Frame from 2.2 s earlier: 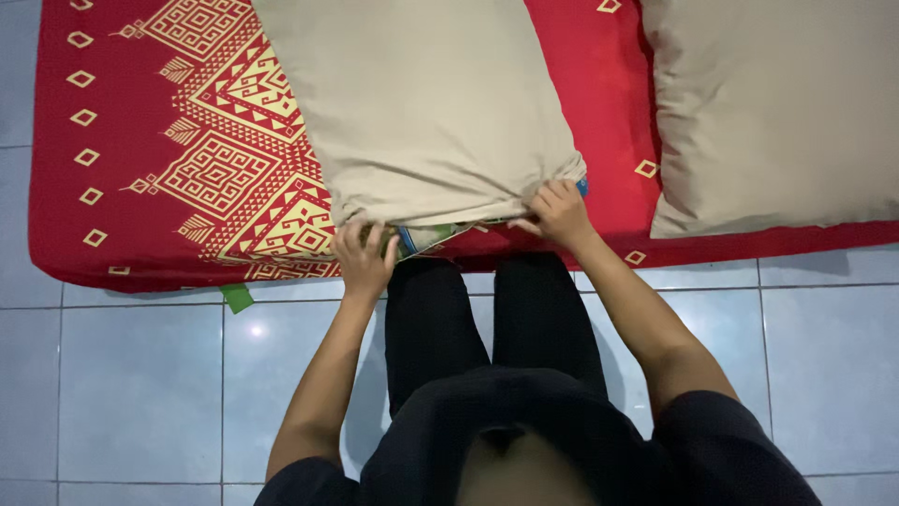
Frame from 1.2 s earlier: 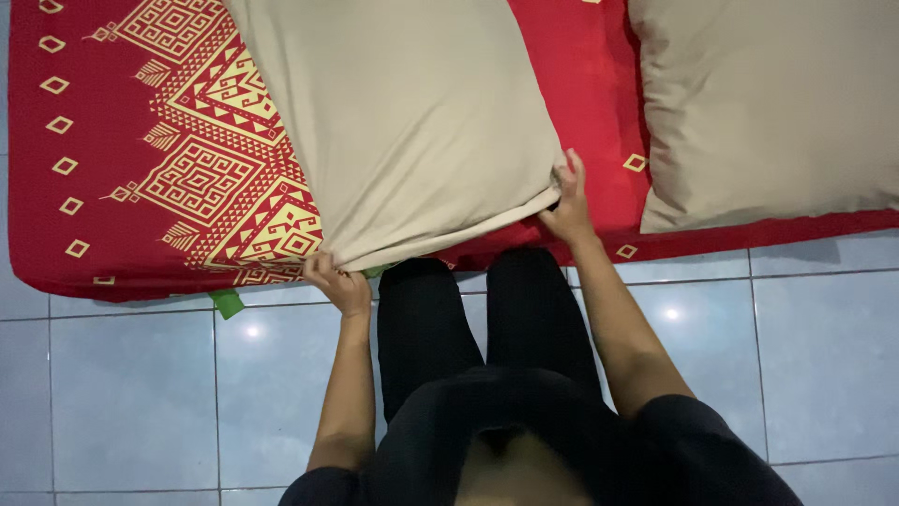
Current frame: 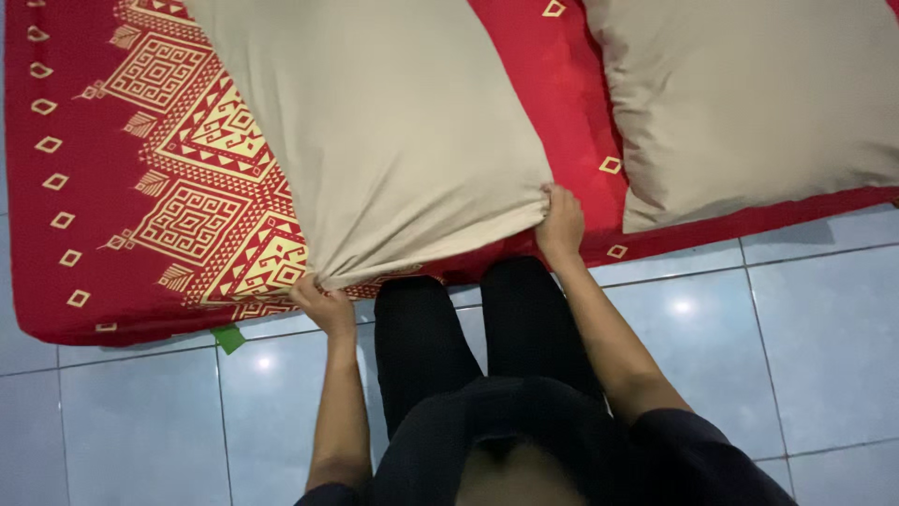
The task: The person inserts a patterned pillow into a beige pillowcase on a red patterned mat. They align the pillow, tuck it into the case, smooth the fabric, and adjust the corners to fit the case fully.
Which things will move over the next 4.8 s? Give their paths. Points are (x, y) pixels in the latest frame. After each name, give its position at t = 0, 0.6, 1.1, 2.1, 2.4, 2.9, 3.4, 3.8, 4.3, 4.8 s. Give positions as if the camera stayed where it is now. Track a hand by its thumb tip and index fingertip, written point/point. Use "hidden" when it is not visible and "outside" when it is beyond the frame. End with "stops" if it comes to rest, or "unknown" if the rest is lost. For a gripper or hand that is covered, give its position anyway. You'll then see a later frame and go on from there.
beige pillowcase: (391, 124) (380, 104) (380, 109) (383, 113) (373, 92) (430, 132) (435, 138) (437, 145) (482, 109) (447, 100)
left hand: (326, 288)/(315, 277) (320, 218)/(309, 215) (330, 279)/(320, 275) (318, 173)/(275, 162) (299, 148)/(270, 138) (409, 139)/(391, 104) (425, 179)/(401, 141) (334, 191)/(306, 184) (385, 155)/(365, 138) (424, 165)/(420, 157)
right hand: (540, 213)/(547, 191) (399, 188)/(379, 164) (381, 170)/(359, 150) (494, 87)/(511, 60) (481, 109)/(505, 88) (448, 131)/(457, 96) (447, 177)/(467, 134) (522, 143)/(526, 136) outside (359, 39)/outside

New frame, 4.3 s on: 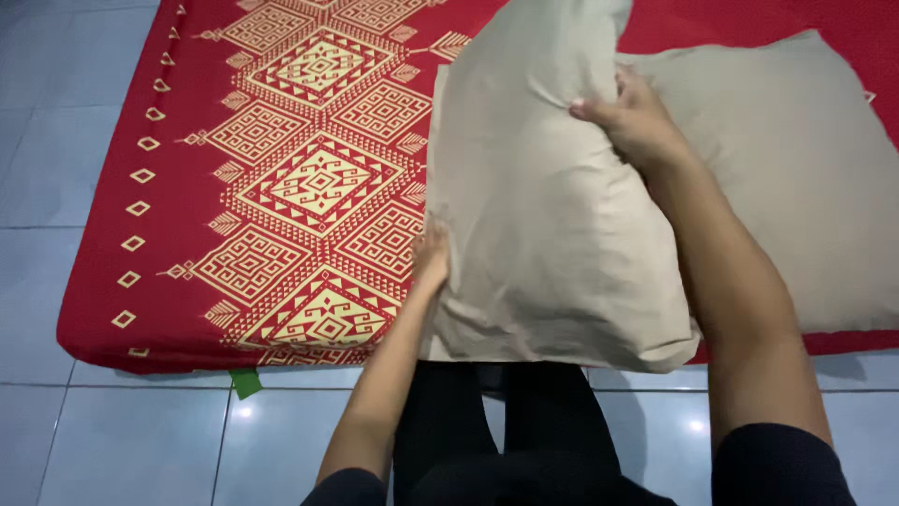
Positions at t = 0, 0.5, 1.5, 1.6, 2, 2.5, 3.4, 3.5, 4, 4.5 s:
beige pillowcase: (548, 204) (519, 192) (485, 206) (486, 203) (495, 199) (497, 206) (496, 204) (496, 201) (473, 200) (478, 202)
left hand: (445, 230)/(429, 214) (478, 244)/(473, 238) (463, 258)/(435, 227) (427, 238)/(385, 218) (433, 235)/(402, 219) (477, 303)/(485, 296) (558, 294)/(572, 291) (563, 296)/(586, 294) (599, 263)/(601, 244) (589, 259)/(609, 254)
right hand: (575, 108)/(581, 75) (481, 133)/(499, 78) (522, 250)/(552, 219) (561, 238)/(599, 223) (568, 219)/(597, 203) (564, 294)/(561, 289) (565, 312)/(566, 305) (571, 307)/(569, 306) (622, 287)/(634, 286) (590, 309)/(593, 302)

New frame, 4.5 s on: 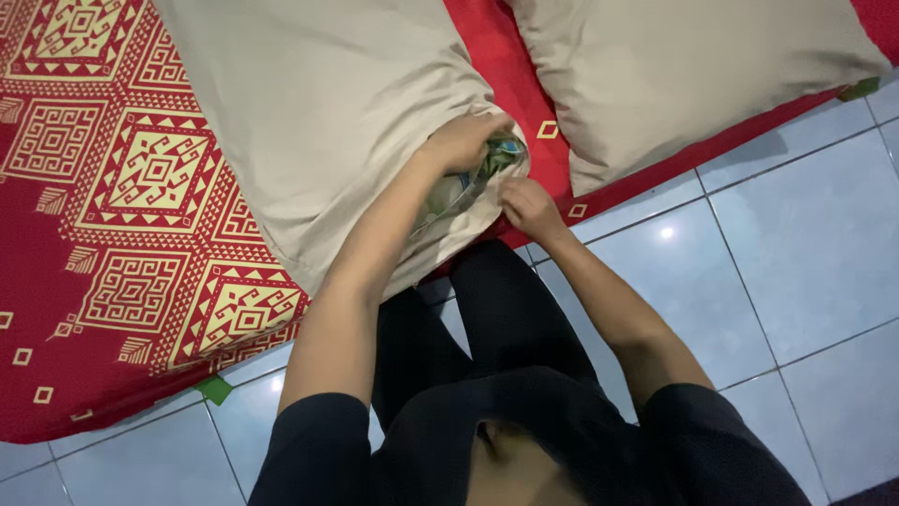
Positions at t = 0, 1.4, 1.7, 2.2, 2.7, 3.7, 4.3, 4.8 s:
beige pillowcase: (337, 124) (338, 136) (340, 138) (336, 147) (348, 148) (375, 155) (373, 142) (379, 142)
patterned pillow: (485, 166) (477, 183) (499, 164) (469, 160) (433, 156) (351, 241) (331, 239) (310, 257)
left hand: (486, 145)/(505, 131) (478, 180)/(496, 163) (489, 181)/(494, 169) (455, 207)/(461, 175) (414, 185)/(426, 168) (334, 252)/(330, 249) (316, 278)/(293, 248) (314, 274)/(308, 258)
right hand: (505, 199)/(504, 191) (524, 185)/(528, 178) (517, 173)/(518, 167) (491, 145)/(497, 137) (465, 134)/(466, 125) (371, 251)/(353, 240) (367, 240)/(354, 233) (339, 266)/(311, 263)

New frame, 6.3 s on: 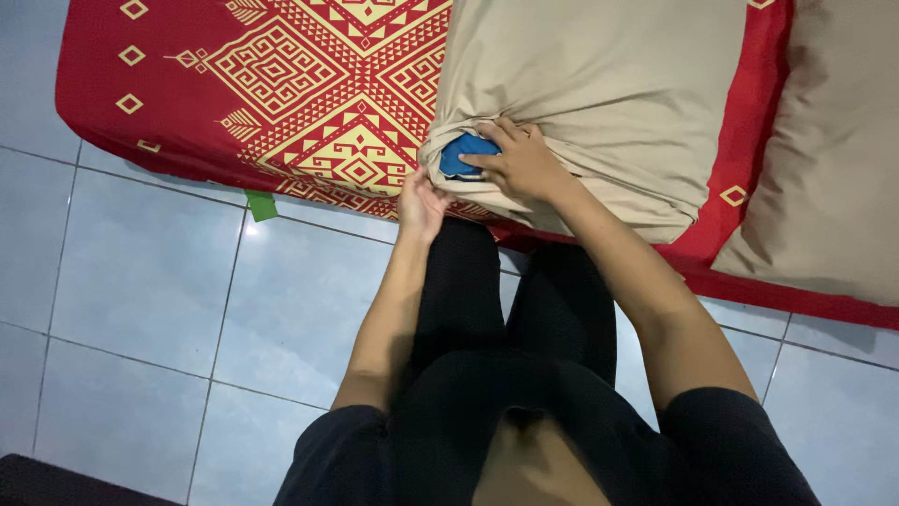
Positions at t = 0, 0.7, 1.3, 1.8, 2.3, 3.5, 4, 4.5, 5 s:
beige pillowcase: (590, 98) (582, 103) (573, 100) (584, 104) (585, 93) (519, 65) (525, 49) (557, 89) (561, 81)
left hand: (422, 166)/(433, 159) (434, 176)/(439, 160) (419, 212)/(419, 207) (428, 243)/(425, 227) (490, 144)/(442, 107) outside (381, 103)/(343, 103) (451, 55)/(421, 21) (458, 34)/(405, 8)
right hand: (491, 178)/(463, 163) (626, 208)/(637, 175) (678, 231)/(703, 221) (683, 267)/(700, 263) (662, 172)/(715, 144) (508, 211)/(517, 214) (715, 21)/(736, 31) (715, 119)/(721, 121) (712, 75)/(734, 73)

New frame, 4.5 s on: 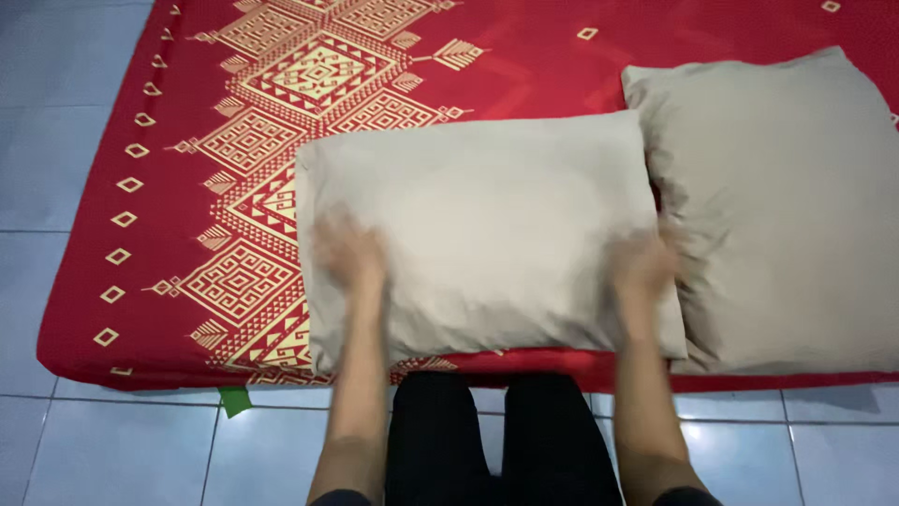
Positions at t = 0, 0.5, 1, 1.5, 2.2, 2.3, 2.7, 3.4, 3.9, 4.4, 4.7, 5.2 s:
beige pillowcase: (485, 236) (486, 230) (480, 237) (486, 216) (503, 229) (496, 236) (491, 232) (496, 219) (483, 237) (479, 226) (488, 226) (500, 231)
left hand: (392, 225)/(363, 205) (394, 210)/(349, 199) (404, 237)/(376, 206) (374, 299)/(392, 275) (344, 133)/(321, 121) (349, 112)/(346, 101) (448, 233)/(424, 198) (352, 214)/(318, 224) (369, 168)/(331, 145) (404, 199)/(372, 178) (478, 244)/(457, 197) (342, 217)/(321, 223)
right hand: (620, 238)/(627, 237) (605, 207)/(623, 201) (598, 198)/(628, 164) (603, 288)/(586, 260) (673, 114)/(690, 104) (634, 136)/(646, 129) (531, 226)/(552, 192) (627, 223)/(671, 211) (636, 262)/(668, 250) (615, 207)/(643, 188) (553, 269)/(578, 236) (656, 210)/(668, 206)

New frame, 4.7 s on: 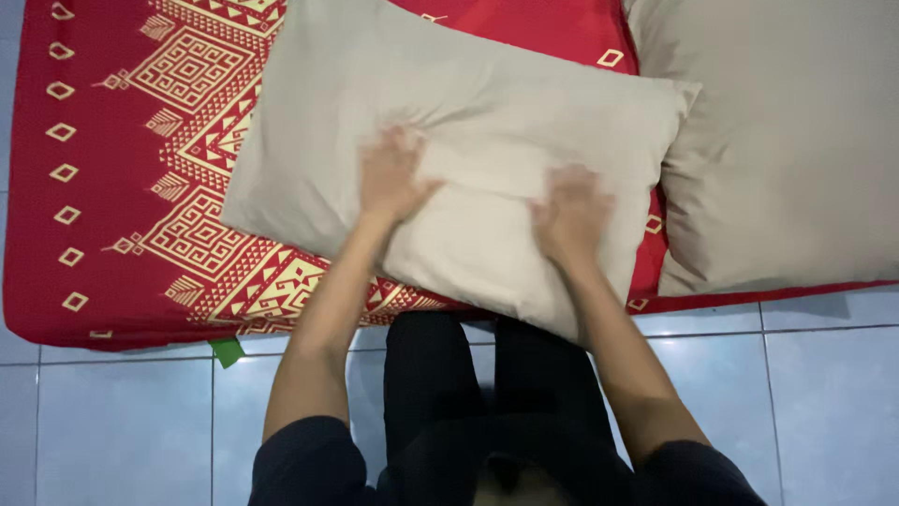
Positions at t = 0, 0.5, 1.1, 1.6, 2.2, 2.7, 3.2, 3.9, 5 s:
beige pillowcase: (457, 162) (471, 166) (454, 153) (458, 166) (451, 185) (455, 160) (474, 165) (462, 160) (462, 147)
left hand: (448, 183)/(420, 131) (292, 164)/(271, 174) (358, 185)/(308, 164) (385, 133)/(347, 100) (483, 113)/(454, 81) (325, 185)/(286, 175) (292, 237)/(258, 228) (266, 263)/(269, 270) (441, 181)/(414, 141)
right hand: (530, 204)/(556, 165) (641, 128)/(654, 122) (577, 162)/(617, 133) (531, 128)/(545, 91) (527, 91)/(546, 68) (576, 137)/(609, 110) (344, 91)/(345, 72) (297, 34)/(298, 14) (477, 190)/(483, 147)

